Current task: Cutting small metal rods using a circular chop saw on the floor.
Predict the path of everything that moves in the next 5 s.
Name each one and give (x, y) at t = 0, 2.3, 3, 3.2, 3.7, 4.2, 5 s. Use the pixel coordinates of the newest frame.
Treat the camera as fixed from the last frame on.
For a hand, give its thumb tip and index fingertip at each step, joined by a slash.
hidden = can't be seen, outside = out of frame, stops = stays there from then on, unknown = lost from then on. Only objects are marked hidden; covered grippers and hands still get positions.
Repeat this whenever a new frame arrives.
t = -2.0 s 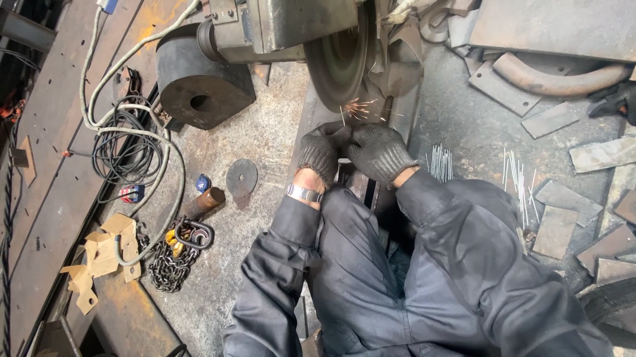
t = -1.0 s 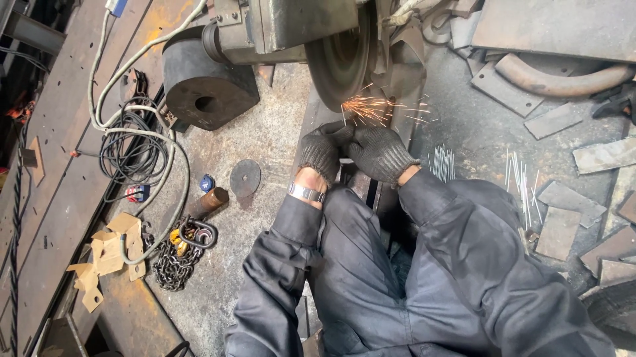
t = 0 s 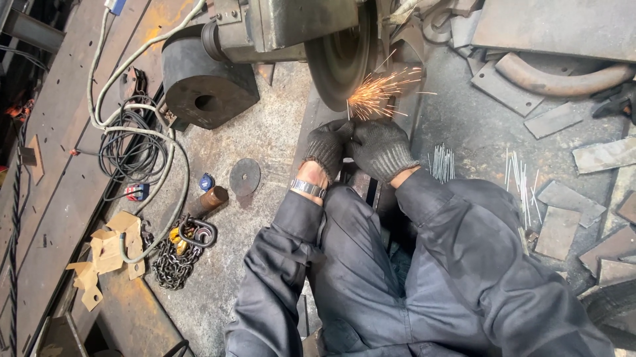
thin silver metal rod: (349, 111) (346, 110) (344, 114) (345, 113) (347, 110) (339, 116) (555, 95)
left hand: (350, 124)/(352, 120) (350, 123)/(346, 119) (353, 127)/(348, 123) (351, 126)/(347, 122) (355, 124)/(350, 121) (351, 131)/(347, 125) (340, 193)/(322, 168)
right hand: (348, 142)/(361, 145) (348, 139)/(359, 142) (350, 144)/(360, 147) (350, 142)/(359, 146) (349, 140)/(359, 144) (348, 143)/(356, 144) (527, 122)/(528, 129)

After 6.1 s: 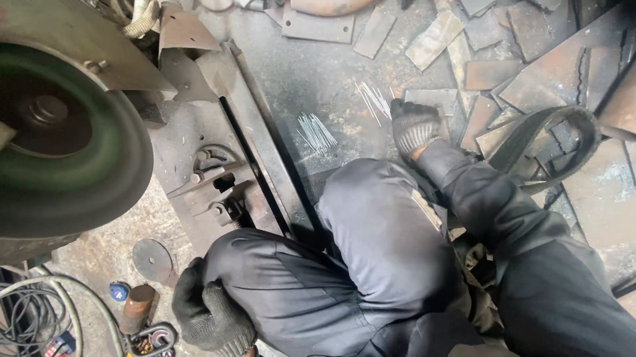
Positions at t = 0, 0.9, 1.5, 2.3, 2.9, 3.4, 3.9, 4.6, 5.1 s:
thin silver metal rod: hidden hidden (319, 170) (179, 244) (181, 197) (173, 203) (176, 199) (171, 216) (175, 199)
right hand: (396, 109)/(405, 112) (402, 113)/(402, 110) (319, 186)/(302, 163) (219, 273)/(229, 270) (211, 224)/(221, 217) (204, 230)/(222, 223) (201, 228)/(216, 222) (201, 244)/(213, 235) (199, 230)/(216, 220)

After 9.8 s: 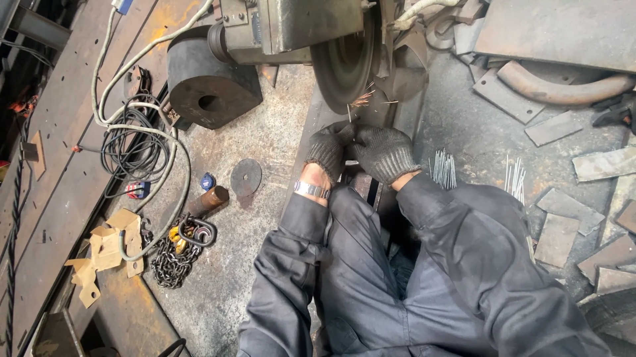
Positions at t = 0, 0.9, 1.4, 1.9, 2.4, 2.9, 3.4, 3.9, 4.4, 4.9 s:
thin silver metal rod: (350, 115) (347, 118) (352, 115) (349, 115) (351, 114) (355, 113) (346, 116) (340, 139) (356, 155) (370, 141)
left hand: (354, 126)/(352, 123) (353, 130)/(349, 126) (354, 126)/(355, 123) (355, 129)/(353, 126) (355, 126)/(353, 124) (359, 126)/(359, 122) (350, 130)/(346, 128) (347, 154)/(347, 148) (347, 169)/(352, 156) (352, 154)/(363, 143)
right hand: (350, 144)/(362, 149) (352, 151)/(357, 153) (351, 146)/(363, 150) (351, 150)/(356, 152) (350, 145)/(362, 149) (355, 144)/(369, 147) (351, 149)/(359, 155) (348, 172)/(349, 169) (367, 157)/(385, 114) (380, 154)/(384, 145)

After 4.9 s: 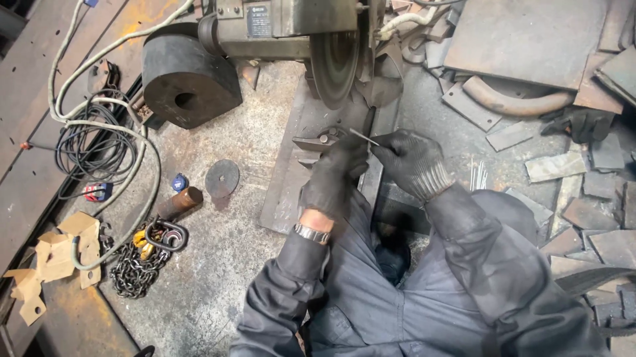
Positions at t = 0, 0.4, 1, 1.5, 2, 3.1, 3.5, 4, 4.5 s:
thin silver metal rod: (366, 138) (369, 123) (360, 115) (353, 116) (356, 112) stops
left hand: (351, 147)/(359, 138) (389, 136)/(375, 138) (362, 127)/(363, 128) (359, 129)/(354, 123) (357, 124)/(356, 121) (356, 122)/(355, 121) (356, 121)/(357, 117) (357, 125)/(351, 118) (358, 120)/(358, 119)
right hand: (374, 150)/(377, 143) (378, 153)/(379, 145) (362, 142)/(369, 146) (356, 145)/(366, 150) (356, 133)/(366, 141) stops

